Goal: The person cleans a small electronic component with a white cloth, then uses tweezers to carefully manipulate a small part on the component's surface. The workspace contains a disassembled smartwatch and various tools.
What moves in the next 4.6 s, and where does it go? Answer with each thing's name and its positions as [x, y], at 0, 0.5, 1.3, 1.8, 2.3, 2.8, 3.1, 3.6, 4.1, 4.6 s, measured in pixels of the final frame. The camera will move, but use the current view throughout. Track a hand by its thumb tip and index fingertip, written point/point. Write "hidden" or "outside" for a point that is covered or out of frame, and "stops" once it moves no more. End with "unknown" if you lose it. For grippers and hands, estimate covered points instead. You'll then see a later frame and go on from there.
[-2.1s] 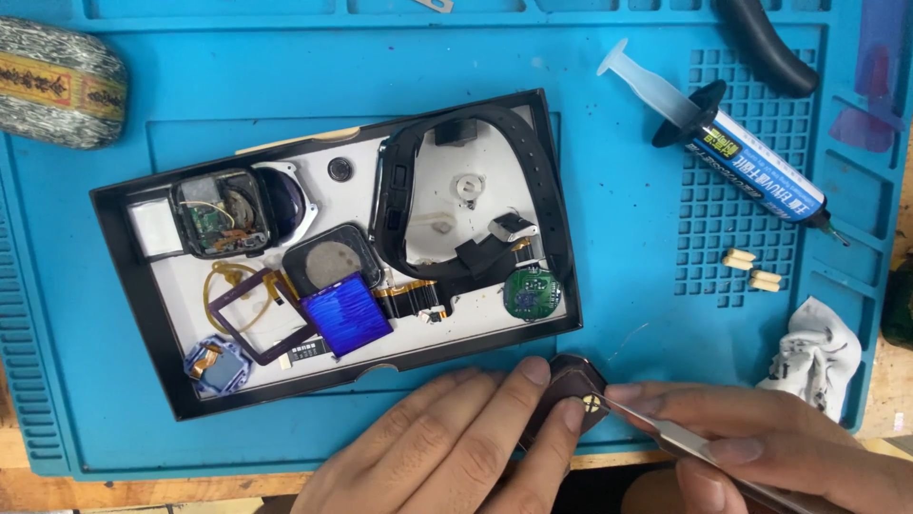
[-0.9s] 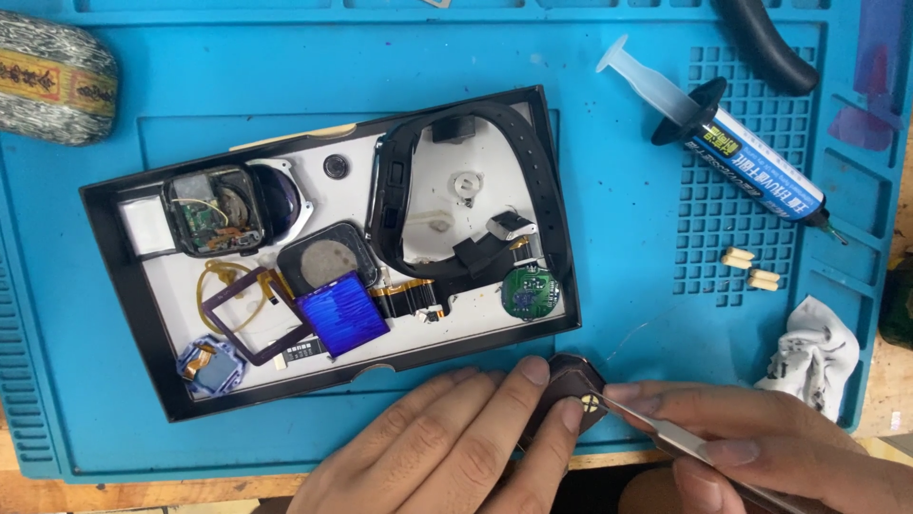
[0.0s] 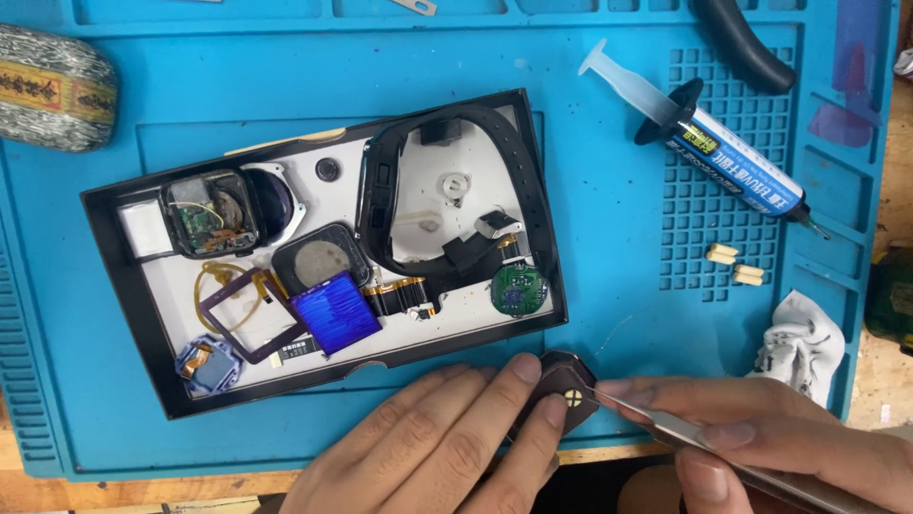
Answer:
metal tweezers: [710, 447] [723, 465] [728, 481] [726, 479] [722, 477] [725, 479] [726, 463] [723, 466] [723, 459] [714, 454]
dark smartwatch back cover with gold contacts: [556, 394] [554, 406] [547, 416] [547, 418] [543, 417] [548, 413] [549, 412] [553, 412] [549, 413] [544, 407]
left hand: [552, 433]/[559, 402] [540, 446]/[561, 419] [557, 462]/[548, 418] [552, 473]/[536, 426] [519, 474]/[540, 435] [526, 460]/[548, 440] [528, 461]/[556, 432] [533, 459]/[563, 429] [530, 463]/[559, 428] [533, 460]/[556, 419]
right hand: [693, 421]/[611, 398] [661, 457]/[655, 408] [661, 456]/[666, 429] [666, 457]/[674, 427] [662, 454]/[664, 425] [719, 494]/[655, 428] [754, 482]/[669, 422] [680, 463]/[653, 422] [677, 471]/[621, 411] [703, 486]/[652, 422]

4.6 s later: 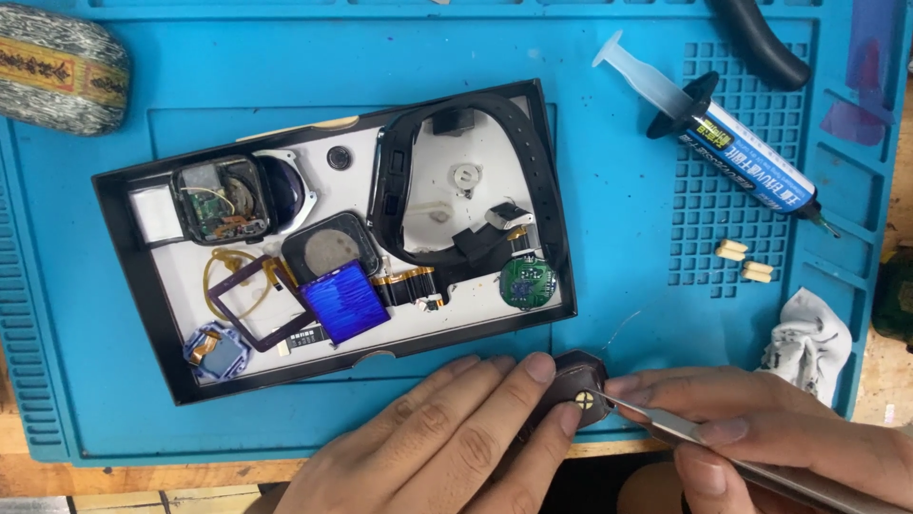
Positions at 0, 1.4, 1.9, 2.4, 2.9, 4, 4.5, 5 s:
right hand: [715, 479]/[666, 414] [690, 461]/[662, 408] [706, 471]/[667, 405] [698, 460]/[674, 402] [693, 464]/[645, 400] [704, 459]/[639, 411] [723, 486]/[678, 418] [722, 492]/[680, 418]

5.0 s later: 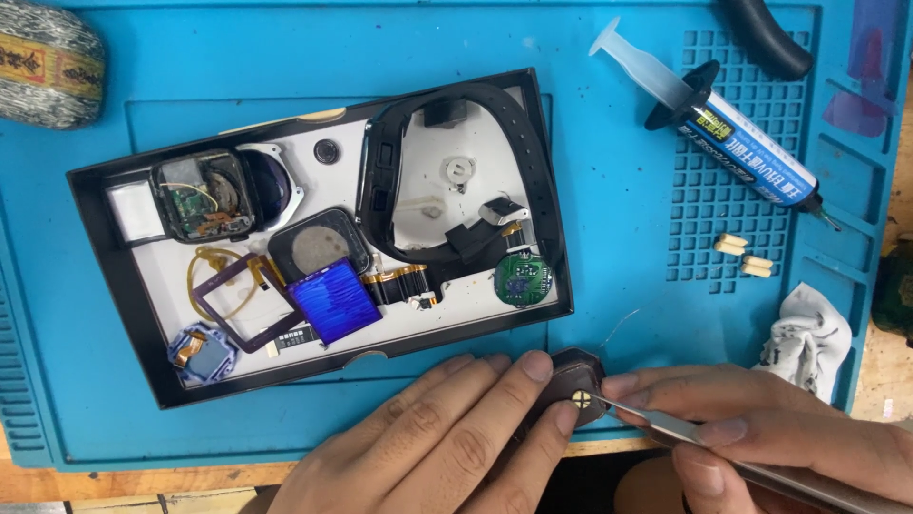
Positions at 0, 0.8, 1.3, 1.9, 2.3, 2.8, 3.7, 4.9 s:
right hand: [719, 490]/[677, 415] [715, 483]/[671, 417] [705, 454]/[644, 414] [697, 448]/[625, 410] [717, 481]/[669, 417] [722, 479]/[670, 421] [739, 505]/[685, 425] [715, 486]/[687, 421]

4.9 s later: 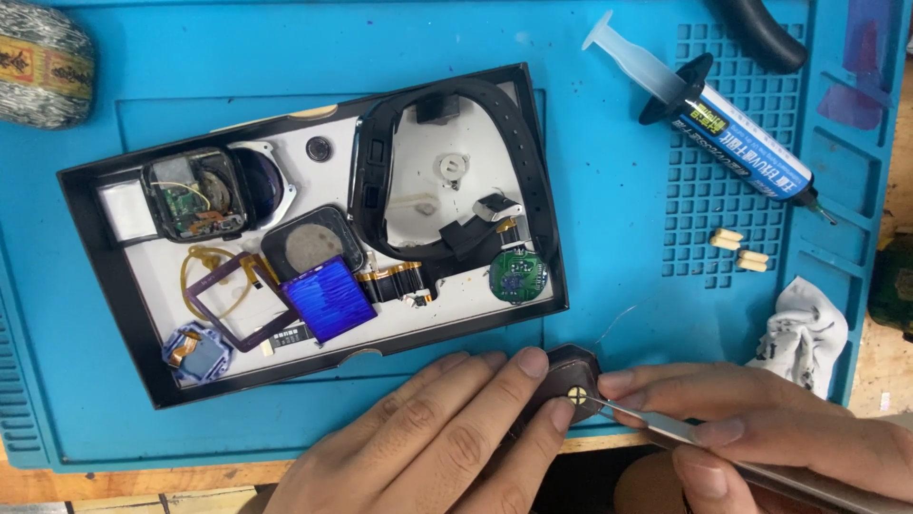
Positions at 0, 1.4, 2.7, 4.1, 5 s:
right hand: [713, 483]/[684, 418] [709, 481]/[678, 415] [719, 475]/[665, 415] stops

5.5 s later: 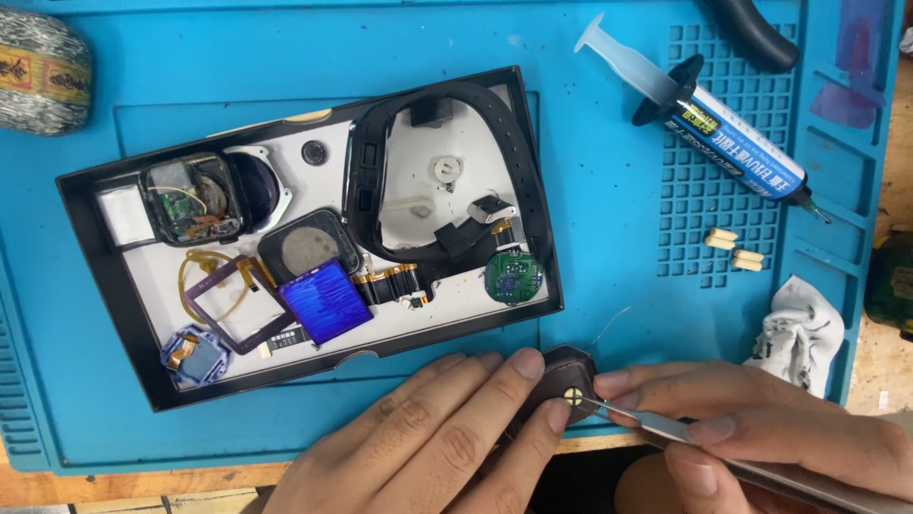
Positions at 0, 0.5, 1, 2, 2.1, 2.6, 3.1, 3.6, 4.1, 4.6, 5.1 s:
left hand: [540, 431]/[564, 401] [550, 439]/[565, 401] [547, 429]/[575, 405] [553, 427]/[579, 394] [553, 428]/[576, 393] [550, 422]/[575, 390] [553, 425]/[577, 389] [555, 426]/[579, 391] [552, 419]/[572, 387] [552, 424]/[572, 391] [557, 419]/[571, 387]
right hand: [720, 493]/[671, 417] [697, 448]/[622, 398] [716, 483]/[664, 413] [692, 442]/[620, 398] [689, 424]/[612, 397] [691, 442]/[618, 398] [680, 426]/[608, 400] [672, 414]/[603, 386] [669, 410]/[600, 388] [686, 456]/[623, 384] [675, 397]/[602, 385]

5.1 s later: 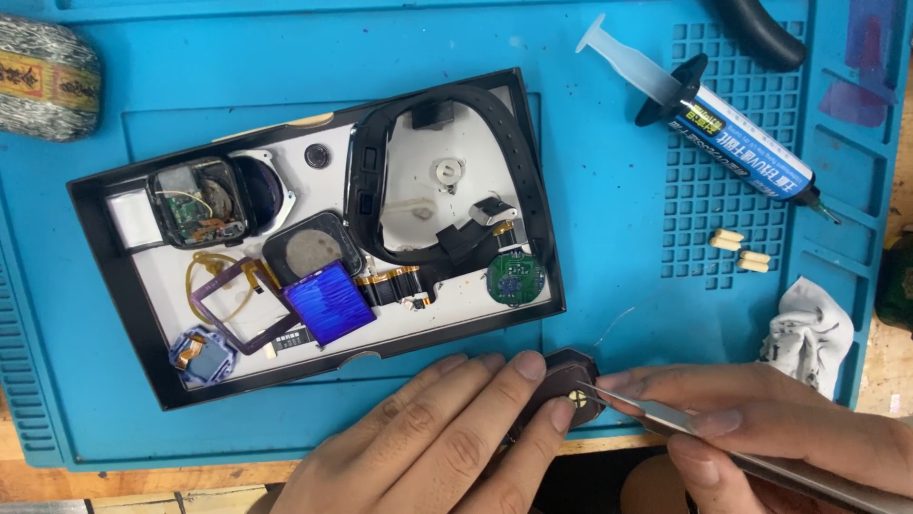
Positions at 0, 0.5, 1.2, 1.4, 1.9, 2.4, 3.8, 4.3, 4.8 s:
right hand: [678, 405]/[605, 391] [683, 422]/[611, 392] [680, 464]/[622, 390] [678, 403]/[602, 389] [680, 427]/[605, 406] [677, 410]/[602, 394] [679, 449]/[607, 407] [680, 420]/[601, 412] [672, 413]/[598, 399]

